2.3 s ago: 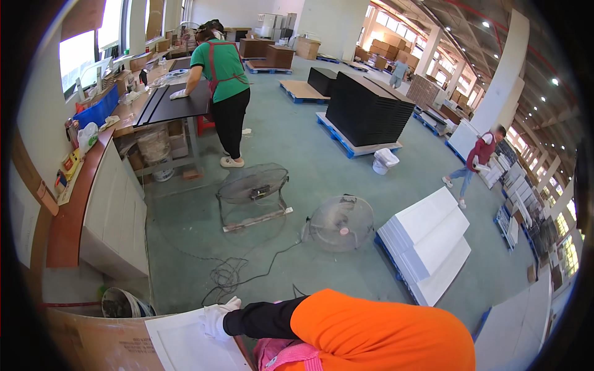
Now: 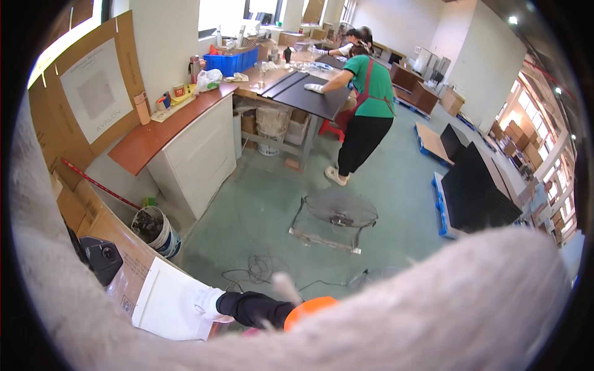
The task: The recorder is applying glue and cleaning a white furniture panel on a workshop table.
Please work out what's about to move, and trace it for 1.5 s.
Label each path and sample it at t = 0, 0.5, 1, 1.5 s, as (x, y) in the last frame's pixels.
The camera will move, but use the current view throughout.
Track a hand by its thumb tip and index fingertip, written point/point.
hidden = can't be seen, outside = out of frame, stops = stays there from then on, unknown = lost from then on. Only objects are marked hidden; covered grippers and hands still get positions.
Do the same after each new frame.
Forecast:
small white wiping cloth: (217, 315) (215, 313) (213, 311) (201, 342)
right hand: (204, 313)/(204, 308) (212, 321)/(211, 318) (206, 310)/(205, 302) (207, 348)/(192, 334)

